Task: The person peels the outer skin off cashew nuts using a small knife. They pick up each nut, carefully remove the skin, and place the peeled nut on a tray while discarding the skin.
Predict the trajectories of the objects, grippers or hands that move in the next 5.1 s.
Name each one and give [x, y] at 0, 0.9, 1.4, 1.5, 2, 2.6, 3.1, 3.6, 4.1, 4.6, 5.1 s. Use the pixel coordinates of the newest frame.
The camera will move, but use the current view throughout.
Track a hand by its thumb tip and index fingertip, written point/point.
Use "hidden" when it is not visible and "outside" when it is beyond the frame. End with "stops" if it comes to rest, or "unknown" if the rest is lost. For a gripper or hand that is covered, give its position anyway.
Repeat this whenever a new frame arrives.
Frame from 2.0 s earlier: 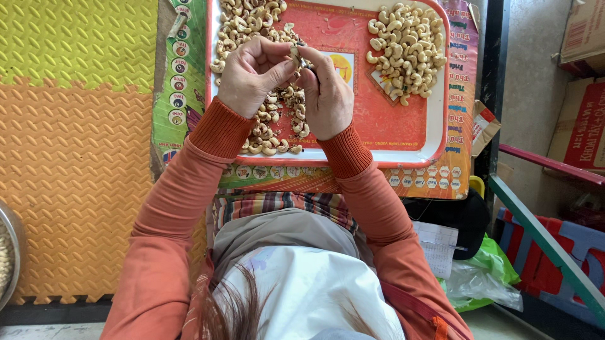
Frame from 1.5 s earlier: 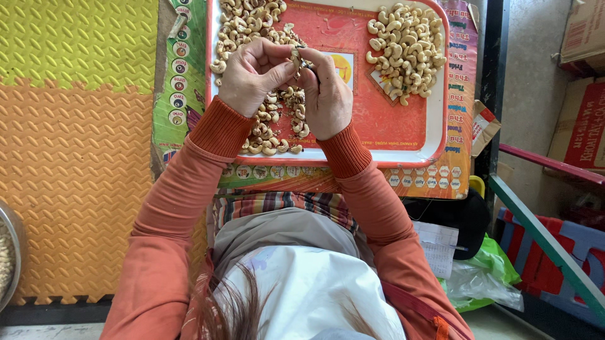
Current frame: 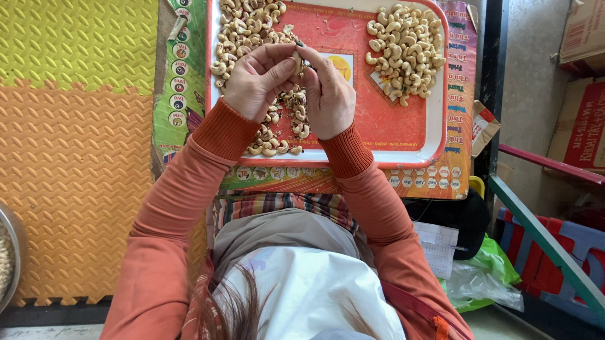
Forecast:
small black-handled knife: [309, 66] [312, 73] [314, 73] [314, 73] [317, 80] [314, 75] [316, 73] [316, 74] [317, 67] [316, 69] [315, 63]
left hand: [291, 63]/[294, 50] [287, 61]/[290, 45] [290, 65]/[296, 48] [290, 65]/[296, 50] [300, 73]/[298, 48] [296, 73]/[296, 48] [298, 71]/[299, 45] [297, 72]/[296, 54] [296, 69]/[298, 55] [297, 70]/[293, 52] [289, 59]/[289, 52]

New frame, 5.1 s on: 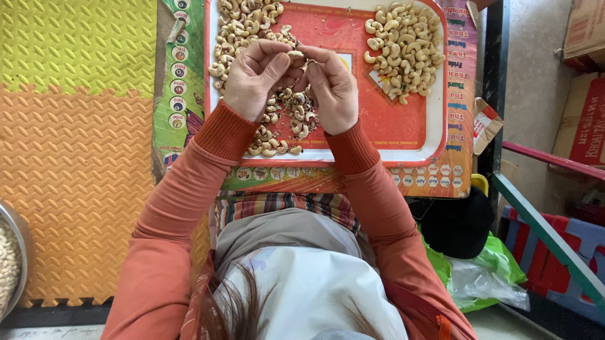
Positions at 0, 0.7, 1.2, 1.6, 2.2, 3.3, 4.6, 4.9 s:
small black-handled knife: [312, 62] [316, 80] [310, 69] [316, 65] [309, 70] [314, 64] [314, 76] [308, 69]

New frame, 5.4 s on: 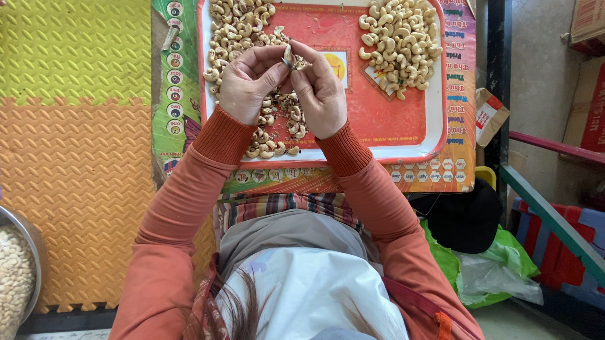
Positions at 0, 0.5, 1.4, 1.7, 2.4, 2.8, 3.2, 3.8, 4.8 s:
small black-handled knife: [294, 69] [295, 68] [305, 65] [305, 65] [302, 67] [306, 71] [303, 66] [304, 57] [303, 67]
right hand: [294, 72]/[292, 43] [297, 72]/[292, 46] [300, 68]/[293, 52] [299, 67]/[294, 55] [297, 71]/[295, 45] [300, 69]/[296, 46] [301, 67]/[297, 49] [306, 63]/[298, 50] [300, 71]/[294, 46]

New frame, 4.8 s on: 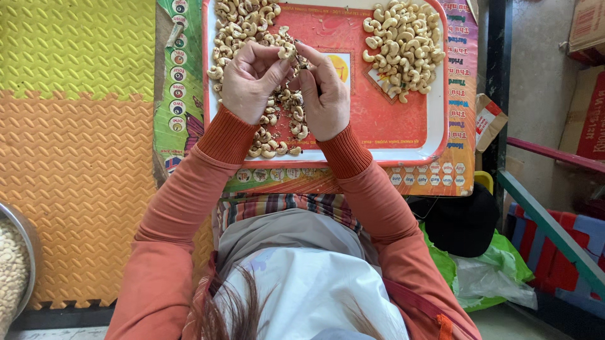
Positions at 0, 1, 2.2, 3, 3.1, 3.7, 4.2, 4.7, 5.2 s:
cashew nut: [286, 52] [285, 54] [286, 57] [288, 54] [288, 55] [291, 57] [288, 56] [287, 57] [291, 65]

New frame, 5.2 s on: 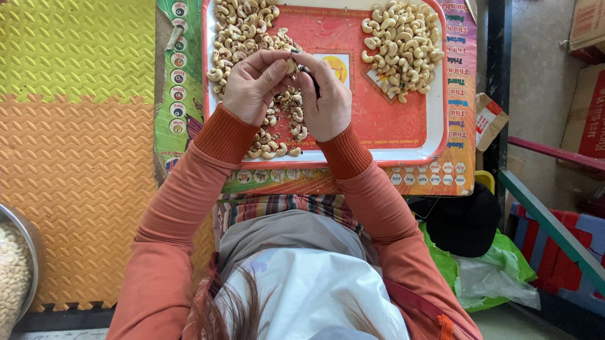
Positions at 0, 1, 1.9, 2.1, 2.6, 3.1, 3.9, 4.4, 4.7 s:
small black-handled knife: [310, 76] [318, 79] [444, 54] [418, 47] [339, 58] [314, 78] [310, 77] [304, 76] [309, 76]
cashew nut: [290, 66] [283, 58] [423, 52] hidden hidden hidden hidden hidden hidden
left hand: [282, 65]/[286, 56] [271, 54]/[279, 54] [271, 49]/[278, 59] [266, 46]/[267, 45] [261, 57]/[255, 57] [265, 74]/[255, 72] [283, 63]/[281, 57] stops
right hand: [305, 74]/[298, 58] [305, 71]/[302, 49] [437, 38]/[443, 26] [412, 40]/[419, 16] [338, 65]/[347, 24] [316, 81]/[312, 40] [300, 85]/[295, 59] [301, 82]/[296, 55] [305, 81]/[300, 52]

